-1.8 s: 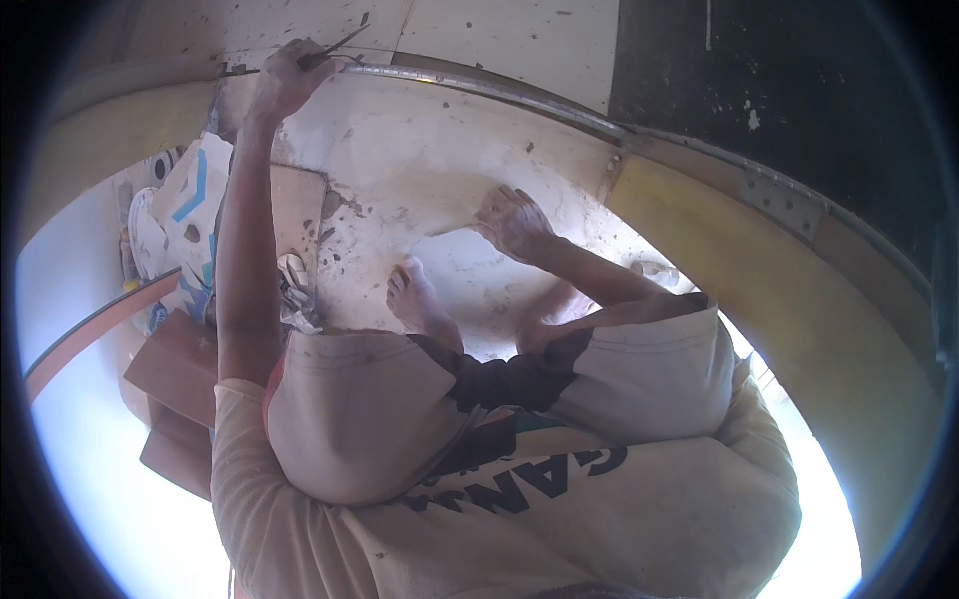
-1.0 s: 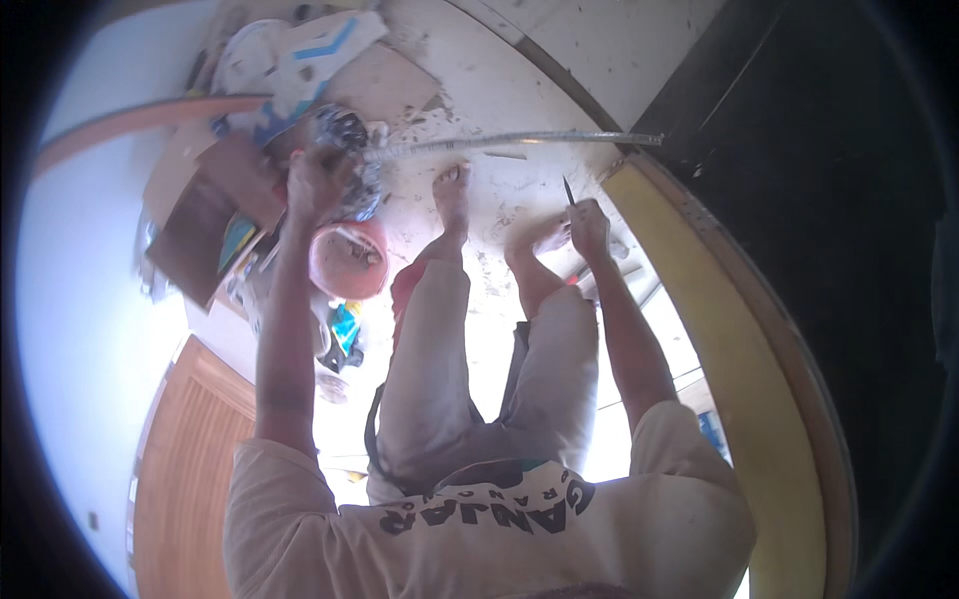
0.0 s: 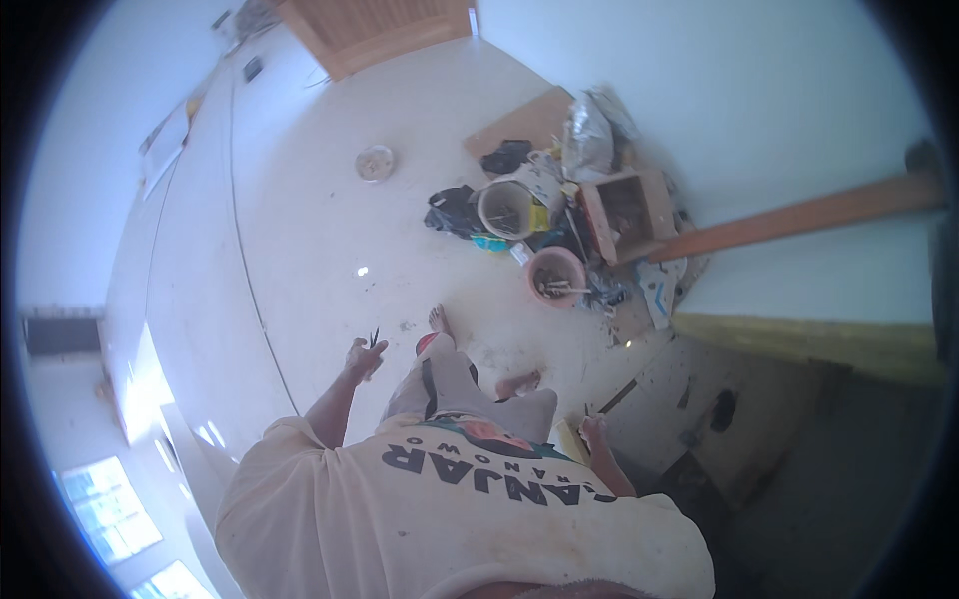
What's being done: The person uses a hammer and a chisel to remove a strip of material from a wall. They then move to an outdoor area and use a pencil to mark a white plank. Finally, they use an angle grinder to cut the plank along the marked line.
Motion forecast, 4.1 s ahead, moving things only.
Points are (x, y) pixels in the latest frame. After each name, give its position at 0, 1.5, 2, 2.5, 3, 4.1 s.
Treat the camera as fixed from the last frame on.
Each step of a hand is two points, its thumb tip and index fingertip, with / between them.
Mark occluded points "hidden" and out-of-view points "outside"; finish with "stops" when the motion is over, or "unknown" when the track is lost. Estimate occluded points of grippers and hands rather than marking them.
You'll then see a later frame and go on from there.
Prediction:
tape measure with wrist strap: (369, 352) (219, 235) (199, 159) (211, 93) (242, 47) outside
black pencil: (587, 412) (278, 117) (297, 85) (277, 33) (316, 21) outside
left hand: (386, 348)/(365, 346) (221, 228)/(228, 229) (205, 151)/(210, 153) (214, 88)/(219, 91) (246, 43)/(251, 46) outside
right hand: (587, 414)/(585, 421) (281, 114)/(284, 114) (297, 88)/(298, 85) (277, 34)/(279, 34) (313, 23)/(317, 23) outside

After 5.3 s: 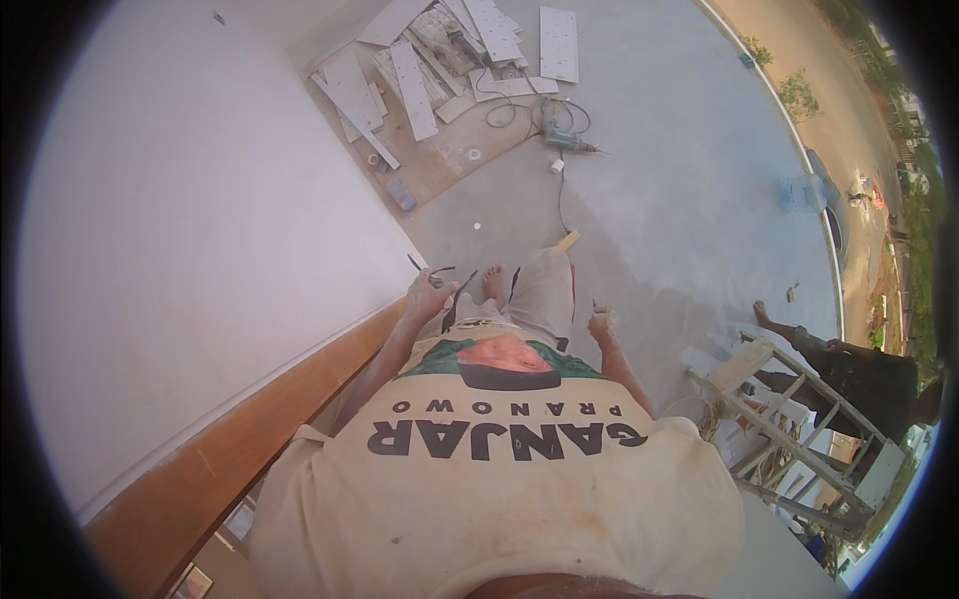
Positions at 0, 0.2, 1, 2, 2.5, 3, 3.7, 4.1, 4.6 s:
tape measure with wrist strap: (435, 282) (382, 297) (384, 151) (363, 160) (359, 153) (356, 162) (361, 157) (377, 153) (365, 163)
black pencil: (595, 307) (568, 268) (426, 124) (386, 137) (379, 131) (402, 163) (405, 146) (386, 139) (395, 142)
left hand: (440, 295)/(414, 282) (407, 288)/(381, 287) (397, 142)/(388, 151) (370, 158)/(365, 159) (367, 149)/(360, 152) (358, 154)/(357, 156) (369, 153)/(363, 153) (383, 151)/(379, 148) (369, 161)/(368, 165)
right hand: (573, 319)/(573, 313) (573, 275)/(573, 266) (424, 130)/(425, 137) (386, 144)/(393, 145) (381, 135)/(380, 132) (405, 162)/(392, 155) (405, 149)/(403, 148) (383, 147)/(387, 151) (395, 148)/(400, 152)

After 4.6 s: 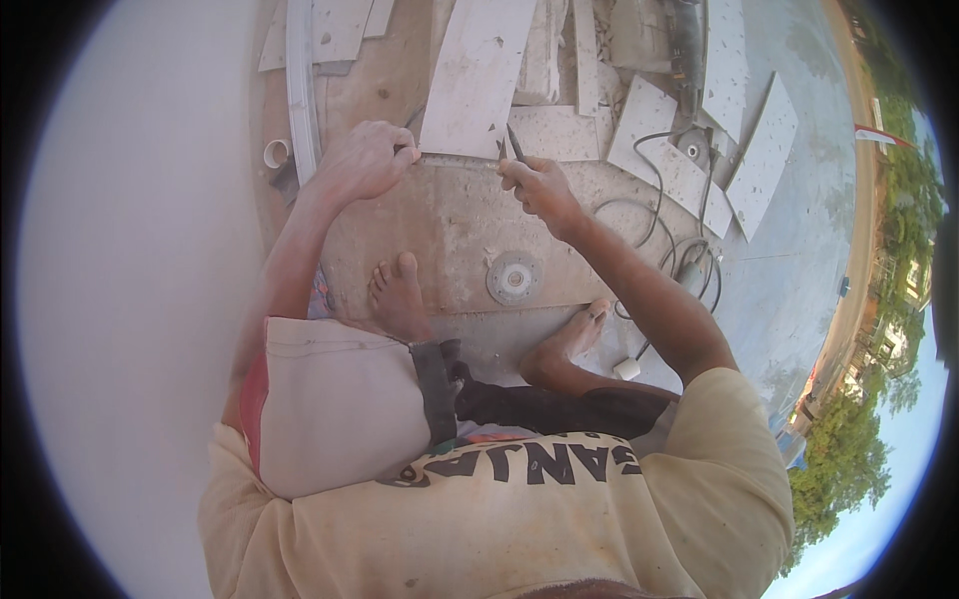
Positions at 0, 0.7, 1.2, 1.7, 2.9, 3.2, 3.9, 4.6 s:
tape measure with wrist strap: (399, 148) (400, 142) (401, 142) (401, 142) (402, 141) (399, 113) outside outside
black pencil: (515, 147) (539, 141) (508, 126) (511, 132) (509, 133) (556, 97) (507, 179) (595, 90)
long white tile plank: (477, 54) (477, 54) (477, 54) (477, 54) (477, 54) (477, 54) (493, 36) (507, 53)
left hand: (412, 153)/(404, 154) (406, 145)/(403, 151) (404, 146)/(403, 152) (404, 146)/(403, 152) (405, 148)/(401, 155) (404, 128)/(399, 133) outside outside
right hand: (504, 161)/(507, 182) (546, 141)/(523, 115) (500, 129)/(490, 130) (497, 134)/(496, 135) (496, 136)/(496, 134) (537, 95)/(530, 97) (494, 184)/(490, 197) (585, 88)/(572, 105)

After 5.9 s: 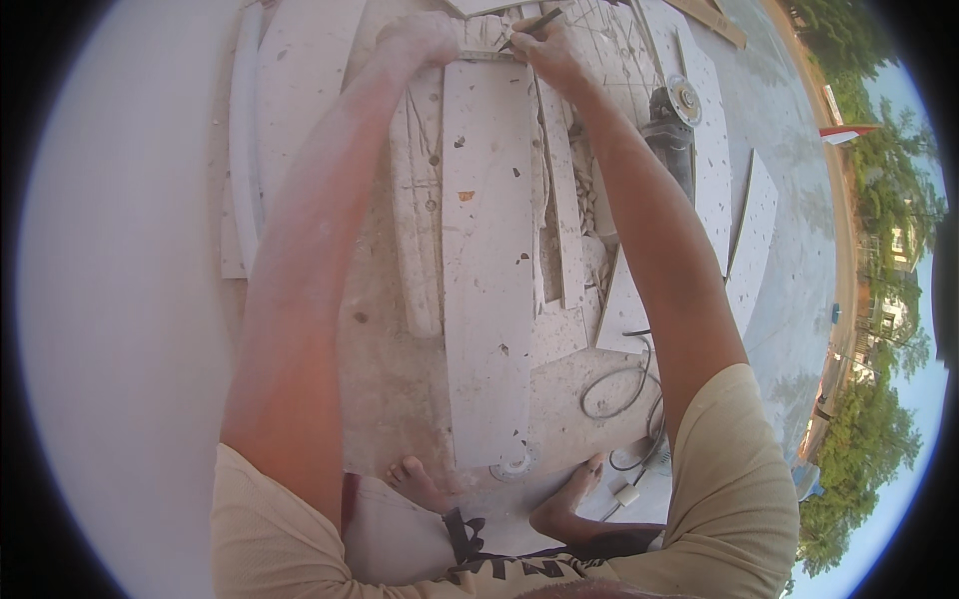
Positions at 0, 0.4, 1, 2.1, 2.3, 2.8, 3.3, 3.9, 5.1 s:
tape measure with wrist strap: (441, 45) (439, 46) (445, 48) (417, 415) stops
black pencil: (530, 28) (527, 30) (542, 31) (629, 382) (585, 380) (532, 398) (545, 378) (546, 368) (543, 370)
long metal straightedge: (249, 217) (249, 217) (249, 217) (249, 217) (248, 232) (391, 293) (466, 280) (473, 281) (477, 291)
left hand: (437, 44)/(436, 40) (433, 47)/(436, 41) (441, 48)/(442, 43) (302, 245)/(266, 239) (265, 235)/(239, 238) (387, 228)/(356, 221) (466, 228)/(427, 215) (485, 206)/(435, 175) (477, 196)/(423, 141)
right hand: (512, 34)/(510, 30) (509, 37)/(510, 31) (518, 33)/(521, 32) (612, 402)/(611, 392) (570, 395)/(568, 385) (506, 400)/(500, 396) (518, 383)/(517, 387) (520, 371)/(520, 374) (517, 375)/(519, 377)

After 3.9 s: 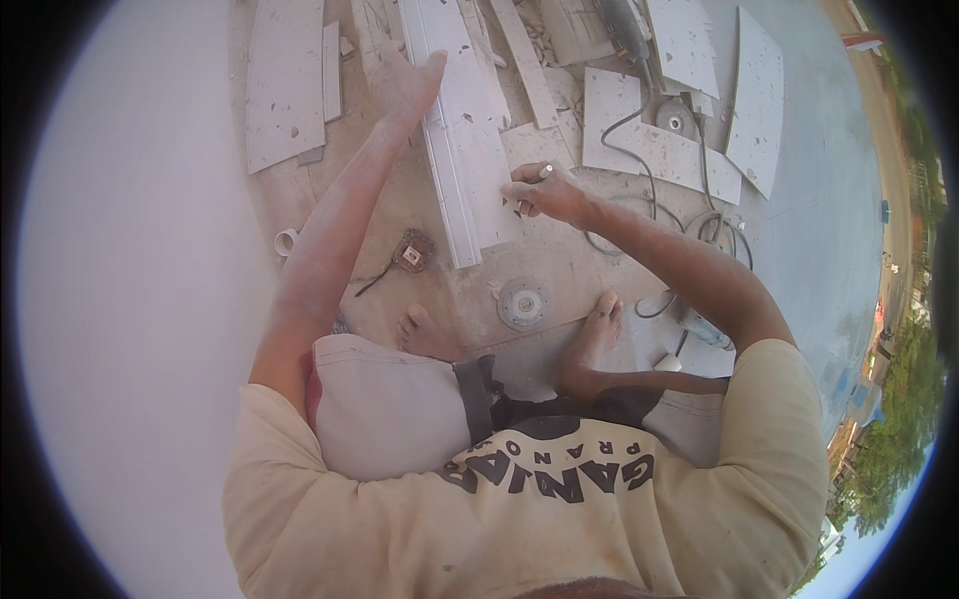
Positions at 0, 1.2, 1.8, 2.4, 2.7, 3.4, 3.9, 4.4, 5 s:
long metal straightedge: (436, 105) (446, 120) (445, 119) (446, 92) (446, 92) (443, 93) (447, 95) (450, 121) (454, 123)
left hand: (441, 54)/(400, 46) (436, 51)/(384, 25) (438, 52)/(401, 44) (446, 55)/(403, 44) (444, 56)/(400, 38) (444, 56)/(408, 41) (448, 56)/(406, 37) (444, 52)/(397, 32) (442, 53)/(393, 27)

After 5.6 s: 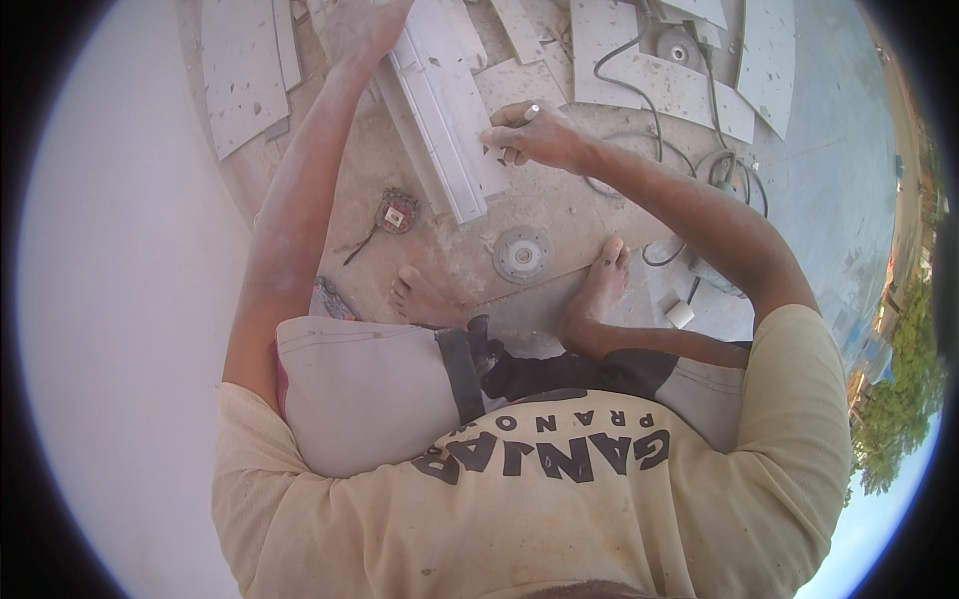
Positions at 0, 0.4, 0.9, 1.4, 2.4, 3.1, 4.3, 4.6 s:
black pencil: (520, 129) (517, 129) (517, 127) (519, 132) (517, 132) (518, 131) outside outside
long metal straightedge: (421, 72) (418, 72) (417, 70) (412, 41) (412, 46) (412, 50) (410, 60) (410, 63)
left hand: (397, 0)/outside outside outside outside outside outside outside outside
right hand: (481, 137)/(489, 147) (481, 137)/(489, 147) (479, 134)/(489, 145) (485, 139)/(491, 147) (484, 135)/(495, 140) (482, 137)/(495, 142) outside outside

